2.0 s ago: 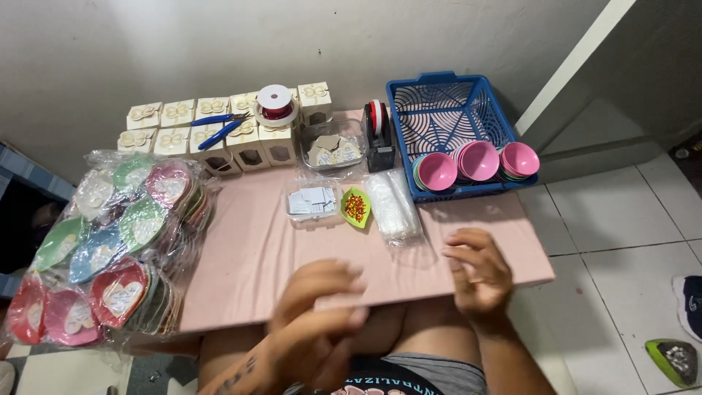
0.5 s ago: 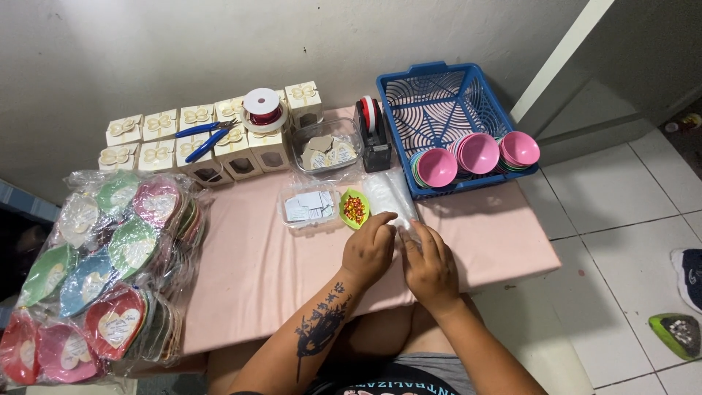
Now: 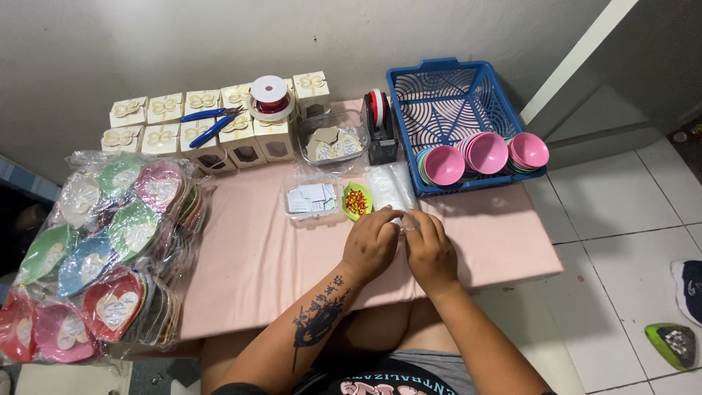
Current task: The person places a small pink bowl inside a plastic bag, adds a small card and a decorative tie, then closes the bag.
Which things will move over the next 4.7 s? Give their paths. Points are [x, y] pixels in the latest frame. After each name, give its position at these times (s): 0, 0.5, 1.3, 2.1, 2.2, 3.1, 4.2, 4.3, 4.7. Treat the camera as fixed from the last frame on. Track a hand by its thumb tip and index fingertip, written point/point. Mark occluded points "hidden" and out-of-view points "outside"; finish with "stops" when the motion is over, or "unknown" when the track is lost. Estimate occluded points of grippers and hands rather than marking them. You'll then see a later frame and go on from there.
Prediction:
clear plastic bag: hidden hidden hidden [411, 243] [420, 249] [365, 229] [342, 212] stops
left hand: [400, 225]/[394, 229] [397, 229]/[393, 233] [392, 237]/[396, 225] [394, 229]/[395, 216] [395, 228]/[394, 216] [348, 244]/[321, 205] [341, 213]/[359, 213] stops
right hand: [408, 224]/[404, 215] [406, 224]/[400, 216] [405, 221]/[406, 229] [425, 257]/[421, 257] [445, 264]/[441, 263] [401, 230]/[418, 226] [456, 193]/[456, 190] [483, 181]/[486, 176] [494, 174]/[491, 179]

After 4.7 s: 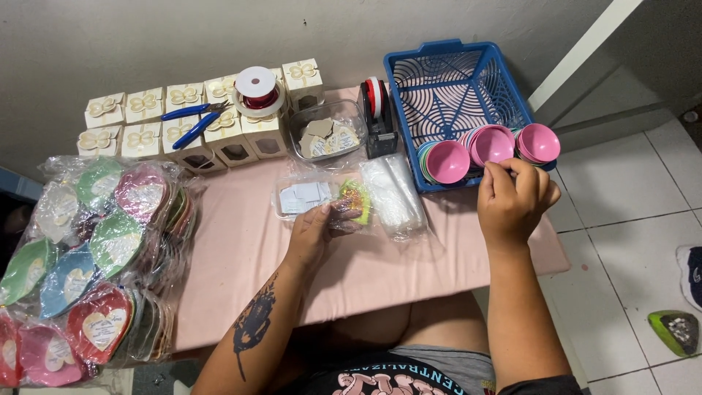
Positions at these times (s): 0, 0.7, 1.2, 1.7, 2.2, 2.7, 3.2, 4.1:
small pink bowl: [494, 146] [375, 221] [338, 232] [292, 204] [286, 199] [286, 205] [251, 191] [266, 202]
clear plastic bag: [331, 203] [334, 206] [354, 214] [314, 196] [308, 193] [309, 198] [277, 187] [299, 195]
left hand: [329, 204]/[345, 205] [324, 201]/[334, 210] [340, 210]/[340, 202] [321, 203]/[300, 177] [292, 206]/[272, 173] [303, 208]/[285, 182] [272, 191]/[249, 182] [282, 199]/[266, 175]
right hand: [491, 161]/[488, 167] [404, 231]/[394, 234] [378, 238]/[372, 242] [333, 200]/[338, 191] [342, 181]/[344, 185] [332, 193]/[349, 183] [321, 206]/[322, 201] [367, 169]/[365, 175]

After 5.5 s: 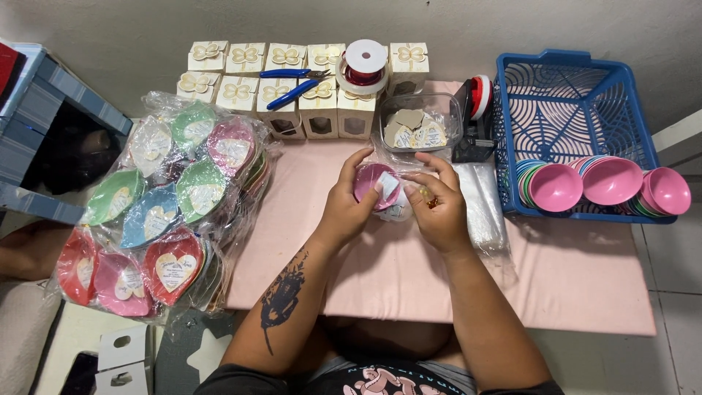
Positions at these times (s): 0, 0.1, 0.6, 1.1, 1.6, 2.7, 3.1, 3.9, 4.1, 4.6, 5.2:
small pink bowl: [376, 185] [379, 184] [382, 176] [389, 178] [388, 181] [360, 176] [358, 176] [362, 181] [371, 185] [376, 193] [375, 203]
clear plastic bag: [386, 185] [387, 185] [389, 179] [393, 178] [391, 180] [367, 174] [363, 173] [365, 177] [375, 184] [384, 190] [387, 197]
small white card: [387, 184] [380, 184] [383, 171] [388, 174] [387, 177] hidden hidden hidden hidden hidden [372, 206]
left hand: [380, 188]/[373, 148] [377, 188]/[365, 144] [376, 184]/[349, 140] [378, 182]/[368, 148] [381, 185]/[360, 140] [377, 182]/[367, 158] [349, 171]/[361, 153] [350, 171]/[366, 156] [365, 178]/[372, 159] [390, 201]/[389, 174] [393, 212]/[397, 185]
right hand: [405, 187]/[403, 177] [416, 180]/[411, 177] [418, 180]/[424, 168] [409, 184]/[416, 175] [417, 181]/[415, 175] [440, 184]/[449, 163] [375, 214]/[372, 188] [370, 216]/[374, 185] [383, 209]/[384, 181] [395, 198]/[391, 186] [393, 199]/[407, 190]

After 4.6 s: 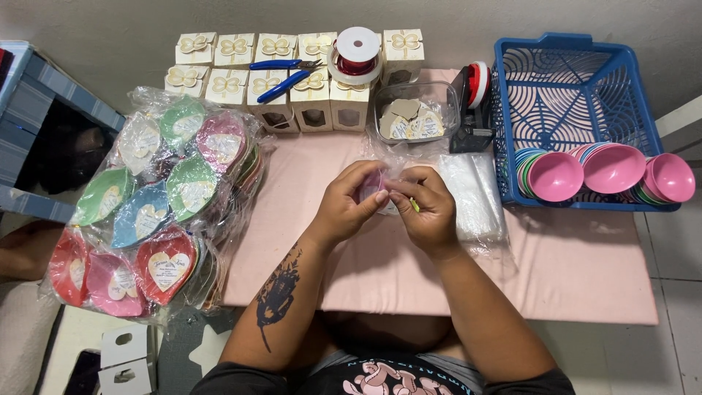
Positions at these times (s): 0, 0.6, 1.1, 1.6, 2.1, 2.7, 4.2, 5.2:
small pink bowl: [372, 188] [372, 198] [371, 197] [370, 196] [375, 197] [373, 201] [369, 203] [381, 181]
clear plastic bag: [381, 184] [384, 192] [382, 192] [382, 190] [381, 194] [379, 195] [376, 200] [382, 182]
small white card: hidden [368, 201] hidden hidden hidden hidden hidden [372, 177]
left hand: [387, 196]/[385, 168] [390, 207]/[394, 179] [381, 204]/[385, 180] [374, 198]/[376, 177] [389, 204]/[385, 180] [385, 198]/[386, 186] [384, 205]/[388, 190] [361, 172]/[355, 142]
right hand: [392, 193]/[388, 181] [390, 194]/[404, 185] [390, 191]/[394, 186] [401, 199]/[397, 165] [387, 188]/[389, 183] [394, 184]/[394, 183] [389, 201]/[385, 203] [407, 191]/[407, 193]

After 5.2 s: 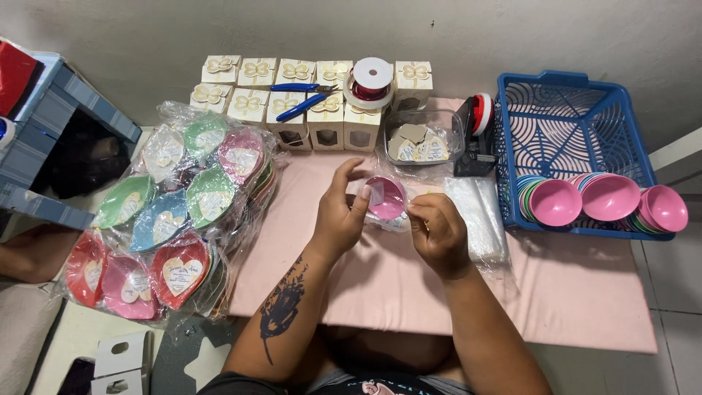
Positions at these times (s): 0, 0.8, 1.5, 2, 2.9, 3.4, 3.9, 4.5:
small pink bowl: [384, 197] [386, 225] [387, 207] [398, 182] [380, 198] [381, 217] [374, 226] [387, 240]
clear plastic bag: [385, 199] [387, 221] [394, 205] [398, 185] [383, 199] [388, 213] [380, 223] [393, 232]
small white card: [376, 193] [379, 234] hidden hidden [375, 204] hidden hidden hidden
left hand: [365, 188]/[361, 160] [367, 190]/[383, 206] [392, 215]/[393, 210] [363, 180]/[376, 190] [375, 209]/[377, 167] [399, 223]/[402, 197] [391, 233]/[387, 219] [398, 225]/[401, 228]
right hand: [408, 208]/[409, 209] [408, 210]/[410, 211] [405, 205]/[405, 200] [424, 192]/[422, 194] [410, 199]/[409, 195] [401, 210]/[403, 200] [392, 220]/[392, 219] [414, 207]/[411, 198]

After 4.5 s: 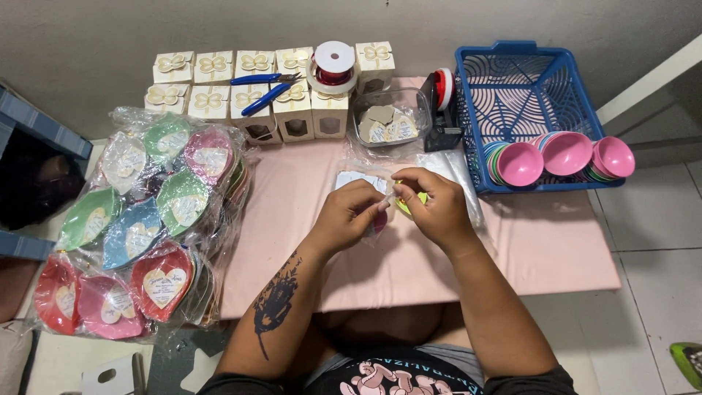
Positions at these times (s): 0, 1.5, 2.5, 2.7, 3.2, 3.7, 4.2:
small pink bowl: [376, 219] [369, 212] [360, 211] [362, 209] [368, 206] stops
clear plastic bag: [381, 211] [370, 205] [360, 201] [361, 199] [367, 198] stops
left hand: [384, 204]/[388, 206] [375, 193]/[376, 196] [363, 184]/[367, 191] [361, 181]/[368, 190] [364, 181]/[371, 192] [359, 178]/[365, 190] [362, 183]/[367, 196]
right hand: [398, 184]/[394, 176] [401, 191]/[400, 189] [371, 184]/[368, 187] [371, 181]/[369, 186] [374, 179]/[375, 182] [367, 183]/[374, 183] [370, 187]/[378, 187]

